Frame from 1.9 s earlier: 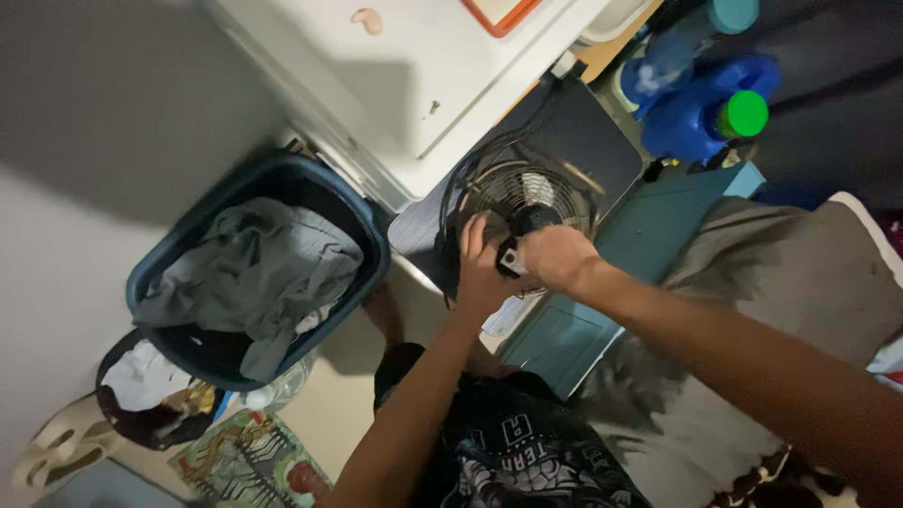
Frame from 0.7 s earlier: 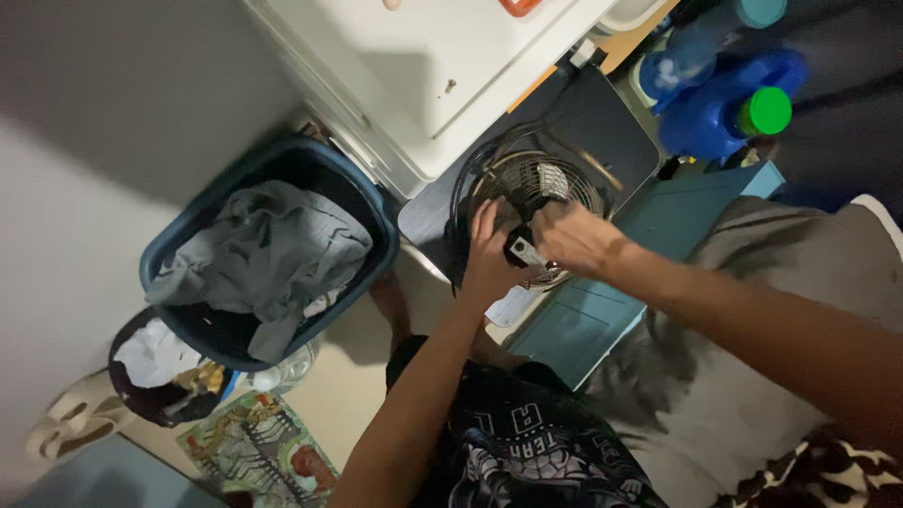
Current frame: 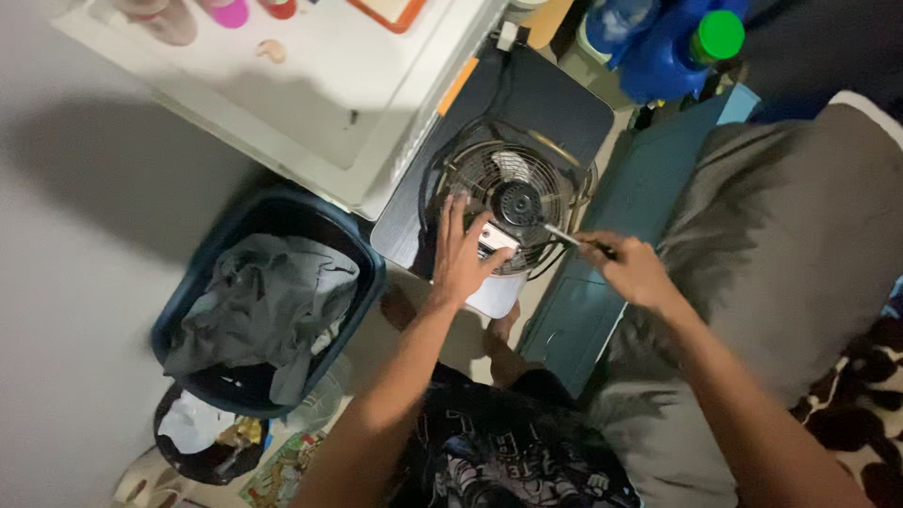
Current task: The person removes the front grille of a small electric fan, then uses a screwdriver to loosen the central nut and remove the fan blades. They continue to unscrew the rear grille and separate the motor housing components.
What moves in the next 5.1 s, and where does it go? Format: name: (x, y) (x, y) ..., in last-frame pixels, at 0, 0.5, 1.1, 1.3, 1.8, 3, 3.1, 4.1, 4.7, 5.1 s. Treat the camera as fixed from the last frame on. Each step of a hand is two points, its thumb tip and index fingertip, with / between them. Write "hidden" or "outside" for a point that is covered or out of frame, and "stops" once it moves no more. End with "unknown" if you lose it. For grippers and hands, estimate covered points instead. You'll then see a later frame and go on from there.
small metal electric fan: (511, 203) (513, 205) (509, 209) (503, 206) (501, 203) (498, 216) (502, 207) (497, 204) (512, 199) (543, 207)
black-handled screwdriver: (580, 244) (564, 243) (552, 239) (539, 235) (537, 230) (565, 206) (569, 206) (581, 239) (576, 192) hidden
left hand: (510, 250)/(486, 210) (523, 264)/(508, 234) (497, 277)/(465, 266) (509, 272)/(472, 274) (465, 267)/(476, 253) (494, 226)/(492, 221) (496, 230)/(493, 226) (500, 249)/(476, 250) (516, 252)/(498, 256) (555, 263)/(541, 267)
right hand: (584, 250)/(580, 237) (570, 252)/(561, 237) (555, 245)/(546, 229) (549, 246)/(539, 227) (548, 240)/(535, 223) (575, 212)/(558, 201) (575, 215)/(562, 203) (586, 247)/(575, 232) (566, 205)/(576, 206) (528, 224)/(540, 202)

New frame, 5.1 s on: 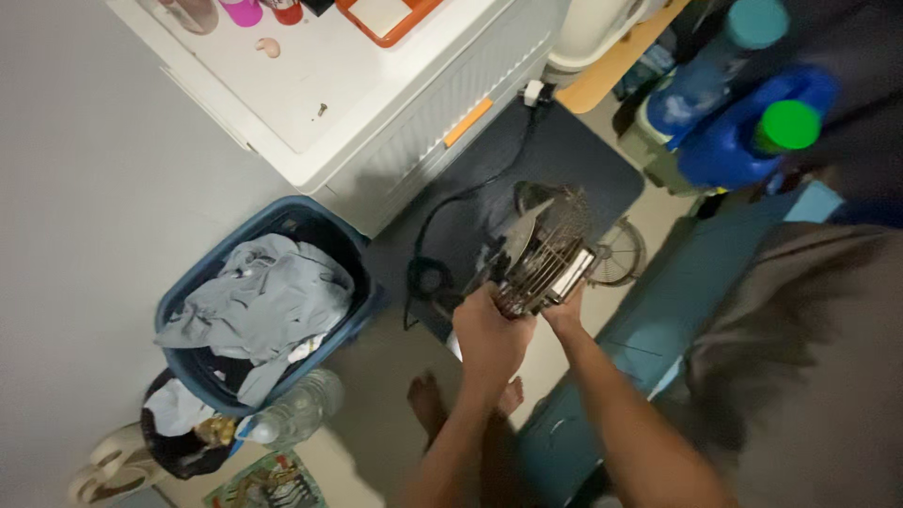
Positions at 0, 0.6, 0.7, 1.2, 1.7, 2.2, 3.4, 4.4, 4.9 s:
small metal electric fan: (539, 257) (532, 247) (531, 247) (540, 249) (537, 251) (541, 253) (536, 245) (494, 228) (476, 219)
black-handled screwdriver: hidden hidden hidden (612, 312) (585, 355) (575, 352) (581, 351) (577, 321) (526, 272)
left hand: (522, 310)/(506, 311) (513, 302)/(505, 295) (512, 305)/(504, 298) (516, 313)/(498, 313) (516, 315)/(514, 289) (527, 312)/(522, 288) (506, 315)/(509, 287) (459, 279)/(474, 245) (433, 256)/(448, 231)
right hand: (533, 278)/(549, 258) (542, 281)/(553, 263) (545, 282)/(557, 264) (589, 306)/(596, 317) (592, 358)/(575, 345) (573, 362)/(569, 337) (588, 357)/(578, 342) (583, 330)/(572, 313) (527, 282)/(524, 264)

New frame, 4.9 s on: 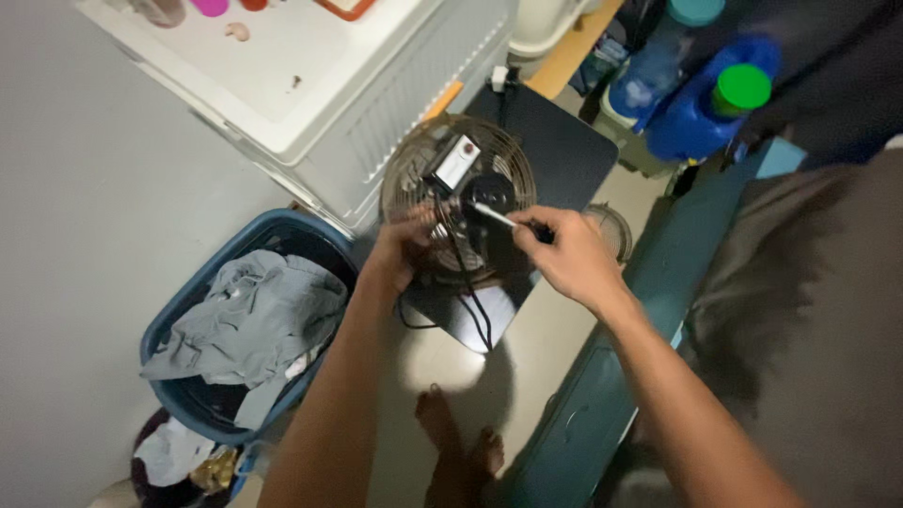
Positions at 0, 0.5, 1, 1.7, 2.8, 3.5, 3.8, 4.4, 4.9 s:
small metal electric fan: (460, 193) (466, 192) (466, 187) (465, 184) (468, 190) (471, 189) (474, 190) (474, 193) (483, 210)
black-handled screwdriver: (516, 224) (501, 216) (495, 205) (493, 203) (508, 216) (517, 223) (515, 222) (531, 231) (547, 244)
left hand: (421, 235)/(433, 210) (437, 227)/(410, 196) (444, 210)/(393, 175) (446, 210)/(407, 174) (453, 224)/(442, 196) (449, 225)/(441, 195) (454, 225)/(447, 197) (402, 176)/(431, 182) (443, 207)/(468, 212)
right hand: (519, 232)/(513, 218) (503, 227)/(503, 213) (497, 217)/(498, 203) (491, 215)/(494, 195) (504, 222)/(510, 221) (517, 236)/(512, 209) (521, 238)/(511, 206) (530, 237)/(522, 222) (548, 259)/(542, 235)

